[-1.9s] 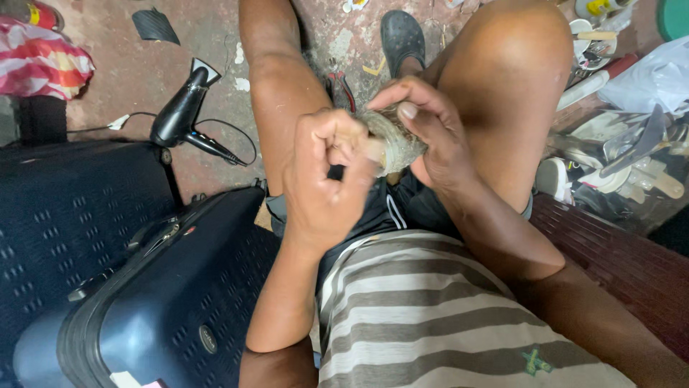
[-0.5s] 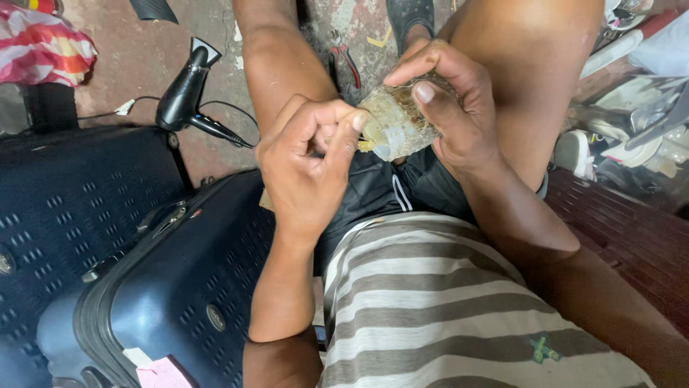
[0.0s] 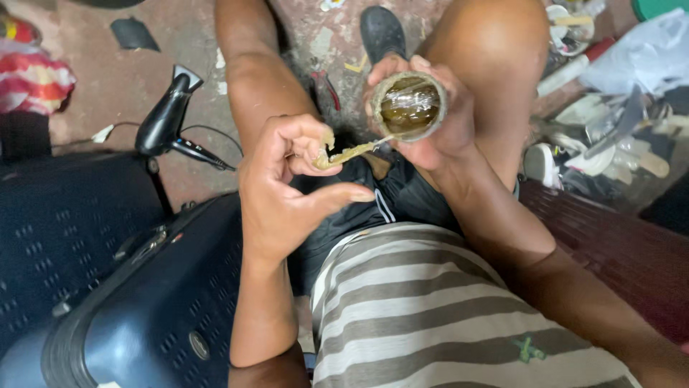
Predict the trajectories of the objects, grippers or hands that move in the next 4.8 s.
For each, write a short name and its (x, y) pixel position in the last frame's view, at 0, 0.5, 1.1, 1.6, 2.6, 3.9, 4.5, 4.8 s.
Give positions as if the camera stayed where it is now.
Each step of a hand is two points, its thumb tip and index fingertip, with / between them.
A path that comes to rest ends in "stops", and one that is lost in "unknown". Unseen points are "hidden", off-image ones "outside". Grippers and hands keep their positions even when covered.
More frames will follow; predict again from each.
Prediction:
crusty plastic glue jar: (410, 106) (440, 152) (425, 142) (356, 166) (359, 91) (456, 4) (424, 12) (408, 14)
strip of dried yellowish glue: (344, 154) (398, 168) (377, 198) (272, 178) hidden hidden outside outside
left hand: (362, 189)/(322, 141) (386, 168)/(381, 151) (363, 202)/(355, 192) (266, 185)/(261, 176) (333, 81)/(327, 75) (318, 35)/(299, 4) (305, 2)/outside unknown
right hand: (439, 69)/(406, 88) (449, 109)/(411, 122) (464, 118)/(416, 100) (362, 204)/(346, 101) (346, 117)/(364, 70) (436, 25)/outside (402, 37)/outside (389, 42)/outside

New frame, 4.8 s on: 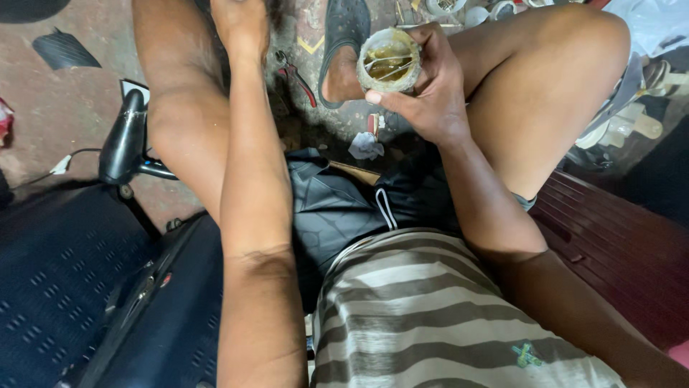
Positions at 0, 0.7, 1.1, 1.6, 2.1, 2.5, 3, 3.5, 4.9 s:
crusty plastic glue jar: (389, 63) (370, 88) (370, 98) (404, 88) (413, 95) (403, 115) (441, 117) (461, 76) (426, 99)
strip of dried yellowish glue: (279, 8) outside outside (349, 119) hidden hidden hidden (293, 6) hidden
right hand: (369, 96)/(399, 45) (355, 120)/(376, 64) (354, 118)/(380, 73) (373, 95)/(430, 61) (398, 104)/(431, 56) (392, 117)/(431, 72) (428, 159)/(412, 78) (445, 123)/(430, 46) (396, 146)/(404, 62)

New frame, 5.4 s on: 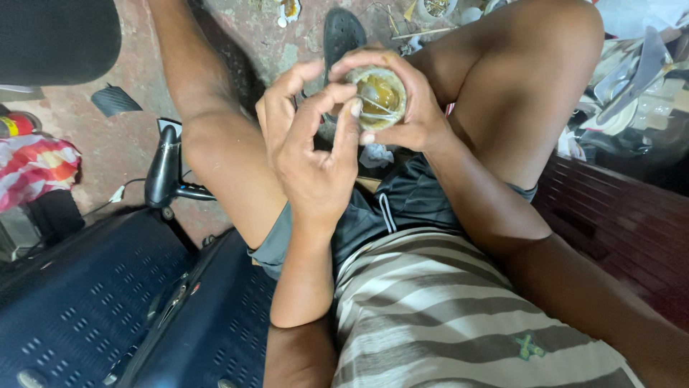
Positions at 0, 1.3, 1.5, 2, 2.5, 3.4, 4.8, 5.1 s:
crusty plastic glue jar: (377, 98) (344, 110) (348, 116) (346, 108) (348, 127) (331, 133) (365, 148) (369, 151)
left hand: (354, 105)/(347, 95) (344, 119)/(341, 116) (349, 121)/(347, 124) (334, 120)/(330, 122) (330, 136)/(325, 143) (304, 130)/(303, 138) (347, 154)/(346, 140) (354, 163)/(356, 154)
right hand: (361, 141)/(349, 67) (359, 118)/(342, 73) (344, 125)/(337, 78) (358, 116)/(343, 68) (344, 134)/(343, 97) (347, 126)/(324, 100) (366, 184)/(341, 147) (382, 183)/(350, 156)

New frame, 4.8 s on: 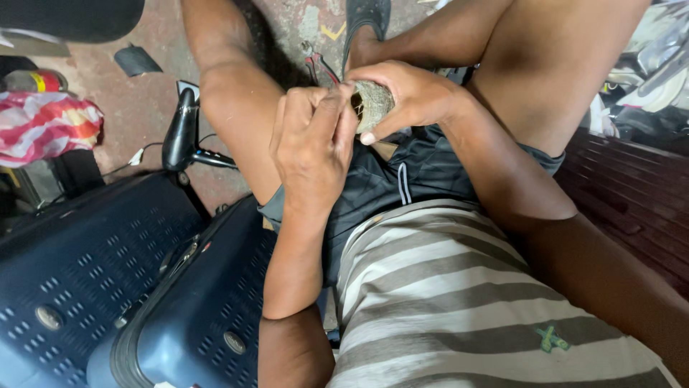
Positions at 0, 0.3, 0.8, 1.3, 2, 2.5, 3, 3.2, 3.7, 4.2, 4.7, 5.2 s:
crusty plastic glue jar: (370, 107) (375, 110) (373, 112) (379, 122) (363, 133) (310, 148) (272, 36) (294, 17) outside (336, 4) outside outside
left hand: (348, 100)/(347, 81) (355, 108)/(356, 95) (349, 108)/(349, 103) (351, 120)/(357, 115) (312, 153)/(313, 140) (202, 209)/(205, 189) (149, 18)/outside outside (300, 0)/outside (282, 24)/(286, 12) outside (231, 9)/(262, 9)
right hand: (370, 144)/(347, 105) (386, 144)/(356, 116) (396, 138)/(341, 103) (406, 144)/(343, 108) (391, 140)/(332, 118) (337, 199)/(275, 119) (292, 87)/outside (309, 63)/outside (338, 48)/outside (349, 58)/outside (329, 26)/outside (317, 21)/outside

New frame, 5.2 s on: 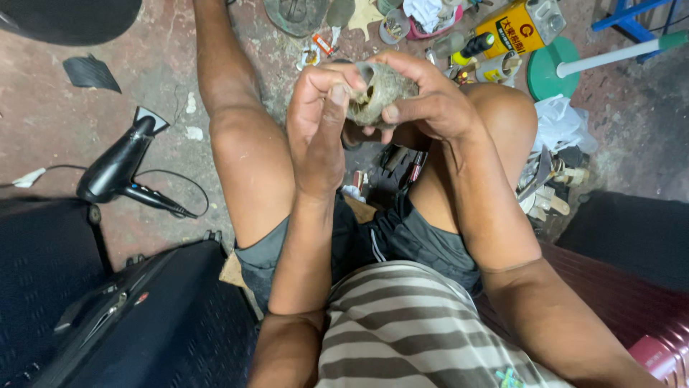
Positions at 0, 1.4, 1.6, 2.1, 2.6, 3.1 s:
crusty plastic glue jar: (381, 94) (371, 118) (392, 136) (443, 139) (452, 130) (441, 95)
left hand: (337, 92)/(350, 99) (312, 100)/(329, 97) (328, 103)/(351, 108) (448, 154)/(441, 118) (484, 144)/(496, 124) (462, 84)/(460, 81)
right hand: (383, 120)/(359, 78) (390, 148)/(350, 104) (427, 157)/(368, 116) (491, 119)/(404, 98) (488, 79)/(423, 109) (481, 54)/(419, 73)

